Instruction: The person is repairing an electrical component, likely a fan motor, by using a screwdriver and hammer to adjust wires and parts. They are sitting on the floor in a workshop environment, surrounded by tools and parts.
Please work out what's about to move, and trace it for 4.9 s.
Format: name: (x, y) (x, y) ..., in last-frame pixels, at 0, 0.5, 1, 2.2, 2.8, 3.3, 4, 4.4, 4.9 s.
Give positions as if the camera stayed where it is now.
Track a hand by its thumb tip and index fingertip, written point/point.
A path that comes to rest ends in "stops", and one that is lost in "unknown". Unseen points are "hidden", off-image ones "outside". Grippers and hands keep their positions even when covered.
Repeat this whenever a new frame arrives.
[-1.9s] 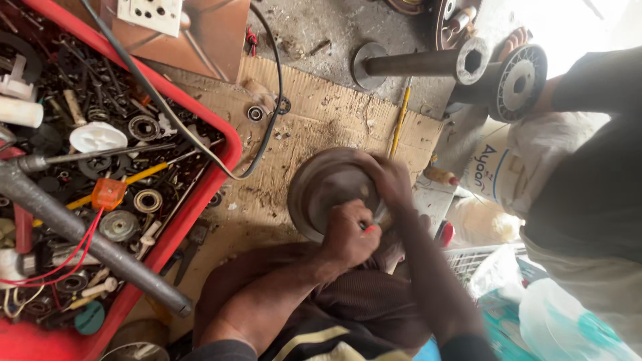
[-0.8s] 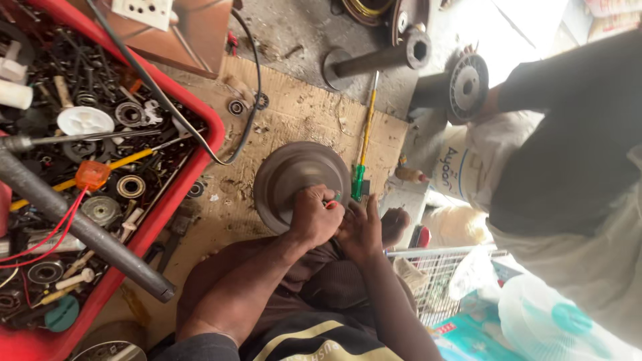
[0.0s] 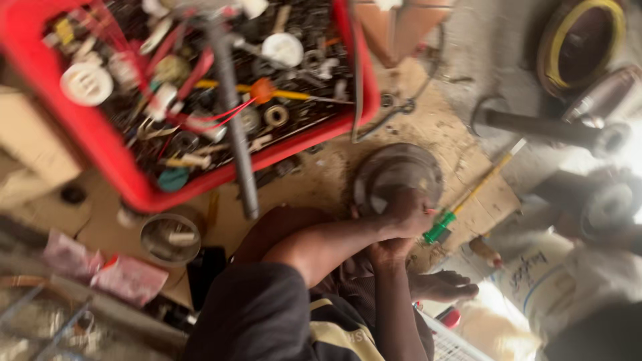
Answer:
round fan motor: (397, 183) (382, 169) (382, 169) (382, 169) (382, 169) (387, 171) (388, 195) (401, 212) (402, 204)
short yellow screwdriver: (213, 209) (213, 209) hidden (389, 188) (385, 186) (399, 222) (385, 246) (376, 259) (391, 256)
flanged metal pipe: (547, 128) (547, 128) (547, 128) (547, 128) (547, 128) (547, 128) (547, 128) (547, 128) (558, 118)
left hand: (426, 213)/(421, 209) (362, 239)/(365, 219) (213, 203)/(204, 195) (386, 197)/(385, 187) (401, 202)/(405, 185) (415, 211)/(425, 192) (428, 247)/(417, 233) (436, 247)/(424, 244) (444, 223)/(436, 227)
right hand: (416, 211)/(382, 200) (387, 244)/(402, 246) (398, 241)/(407, 244) (401, 240)/(404, 237) (397, 243)/(400, 241) (366, 227)/(374, 218) (427, 205)/(412, 193) (468, 216)/(445, 206) (571, 132)/(508, 128)

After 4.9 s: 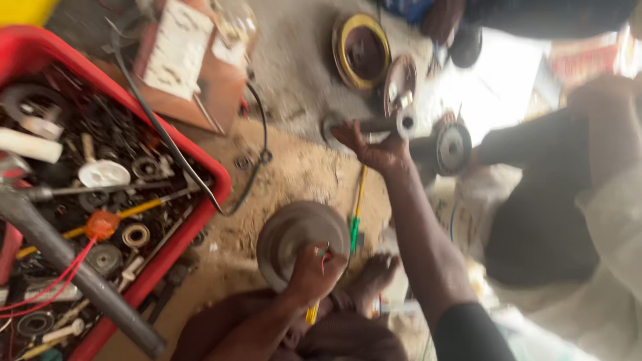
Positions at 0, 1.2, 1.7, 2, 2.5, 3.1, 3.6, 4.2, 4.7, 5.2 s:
round fan motor: (303, 246) (278, 237) (284, 243) (272, 242) (280, 242) (281, 243) (286, 245) (285, 239) (330, 311) (298, 235)
short yellow screwdriver: (312, 312) (295, 303) (293, 313) (285, 314) (291, 311) (285, 313) (289, 313) (310, 301) outside (313, 303)
flanged metal pipe: (369, 126) (404, 282) (411, 286) (386, 300) (388, 310) (399, 261) (376, 179) (352, 119) stops
left hand: (339, 255)/(336, 261) (324, 253)/(312, 265) (323, 254)/(314, 267) (320, 253)/(310, 263) (319, 253)/(309, 267) (320, 260)/(316, 270) (320, 260)/(314, 269) (322, 248)/(316, 254) (362, 269)/(354, 268) (337, 253)/(330, 264)
right hand: (394, 117)/(350, 133) (392, 271)/(395, 259) (411, 262)/(400, 256) (374, 275)/(375, 256) (382, 286)/(383, 259) (393, 248)/(402, 224) (381, 169)/(368, 154) (336, 229)/(337, 223) (358, 226)/(359, 216) (387, 165)/(365, 168)

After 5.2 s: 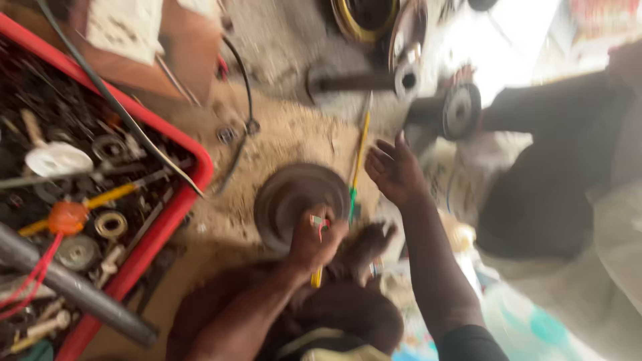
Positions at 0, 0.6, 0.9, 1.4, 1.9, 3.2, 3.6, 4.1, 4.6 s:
round fan motor: (302, 209) (302, 215) (298, 219) (306, 221) (297, 218) (291, 218) (291, 217) (293, 203) (298, 225)
short yellow screwdriver: (316, 277) (311, 284) (307, 286) (313, 287) (309, 284) (304, 284) (303, 283) (311, 271) (302, 303)
flanged metal pipe: (359, 81) (390, 186) (421, 197) (415, 244) (431, 237) (374, 95) (327, 23) (339, 30) (339, 30)
left hand: (342, 229)/(334, 239) (336, 231)/(330, 241) (336, 233)/(327, 243) (337, 234)/(328, 245) (333, 231)/(326, 242) (330, 231)/(322, 243) (328, 231)/(319, 241) (331, 219)/(324, 226) (330, 233)/(321, 237)
right hand: (399, 140)/(374, 142) (384, 194)/(381, 163) (404, 199)/(409, 174) (412, 246)/(422, 221) (415, 239)/(425, 222) (402, 89)/(381, 78) outside/(337, 13) (368, 208)/(333, 211) (330, 189)/(299, 189)

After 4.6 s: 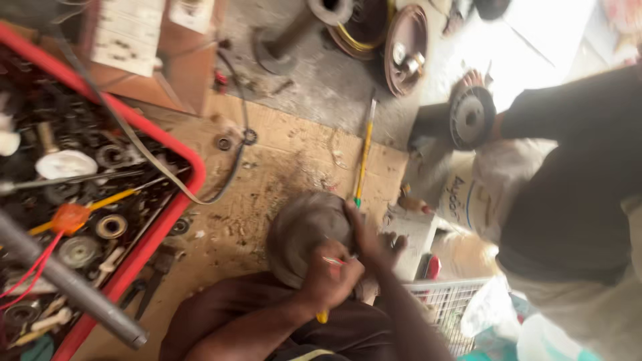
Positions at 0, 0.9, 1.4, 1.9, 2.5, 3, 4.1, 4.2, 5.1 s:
round fan motor: (311, 239) (309, 221) (299, 236) (298, 234) (297, 237) (296, 239) (297, 220) stops
short yellow screwdriver: (322, 315) (319, 290) (313, 300) (313, 300) (313, 302) (312, 304) (316, 271) (318, 265) (322, 282)
left hand: (342, 243)/(334, 248) (347, 235)/(340, 245) (335, 239)/(328, 250) (338, 244)/(330, 251) (344, 261)/(329, 253) (343, 261)/(329, 255) (337, 236)/(331, 231) (333, 233)/(330, 223) (308, 228)/(302, 213)
right hand: (337, 200)/(309, 205) (416, 336)/(411, 337) (422, 338)/(413, 344) (419, 336)/(410, 342) (420, 335)/(410, 340) (388, 284)/(369, 277) (337, 228)/(303, 228) (337, 231)/(307, 235) (322, 291)/(325, 278)

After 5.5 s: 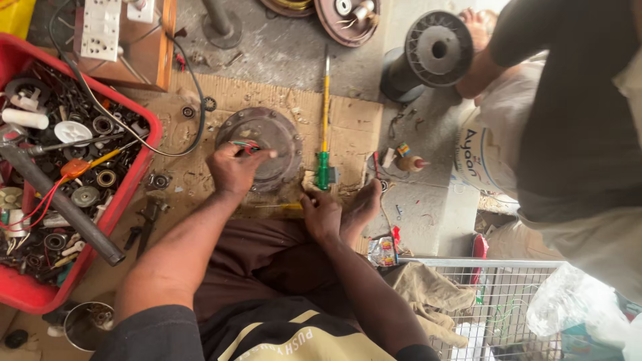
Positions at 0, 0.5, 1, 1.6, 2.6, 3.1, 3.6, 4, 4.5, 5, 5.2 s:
round fan motor: (258, 149) (270, 149) (285, 79) (279, 97) stops
hammer with metal handle: (56, 199) (56, 199) (56, 199) outside (316, 239) (324, 273) (334, 265) (336, 253) (335, 254) (341, 91) (305, 60)
shiny metal tube punch: hidden hidden hidden hidden hidden hidden (117, 78) hidden hidden hidden (301, 64)
left hand: (271, 154)/(254, 148) (255, 153)/(241, 141) (258, 124)/(245, 116) (25, 220)/(45, 217) (34, 186)/(35, 180) (357, 189)/(356, 185) (209, 98)/(208, 87) (293, 67)/(290, 65) unknown
right hand: (300, 198)/(305, 191) (290, 166)/(302, 156) (318, 100)/(334, 91) (307, 179)/(308, 172) (324, 226)/(324, 224) (327, 253)/(327, 249) (325, 248)/(321, 241) (325, 244)/(321, 237) (326, 243)/(323, 237) (360, 120)/(378, 89) (336, 90)/(358, 50)

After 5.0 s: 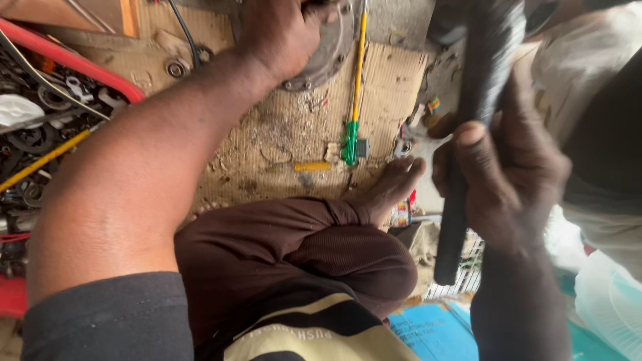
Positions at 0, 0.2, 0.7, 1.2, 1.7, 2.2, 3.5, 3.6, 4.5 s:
round fan motor: (316, 45) (316, 45) (316, 45) (316, 45) (316, 45) (316, 45) (316, 45) (316, 45) (291, 156)
hammer with metal handle: (476, 120) (451, 87) (607, 224) (443, 214) (442, 223) (447, 98) (350, 258) (335, 253) (351, 245)
shiny metal tube punch: hidden outside outside outside outside outside (5, 233) hidden hidden
left hand: (334, 4)/(332, 5) outside/(329, 4) (344, 6)/outside outside (342, 2)/outside (346, 14)/outside (28, 246)/(1, 234) (19, 254)/outside (327, 184)/(306, 196)
right hand: (463, 131)/(495, 68) (442, 88)/(496, 7) outside/(615, 153) (453, 186)/(478, 134) (447, 191)/(467, 143) (413, 104)/(427, 62) (333, 223)/(336, 198) (317, 215)/(317, 200) (344, 148)/(347, 137)

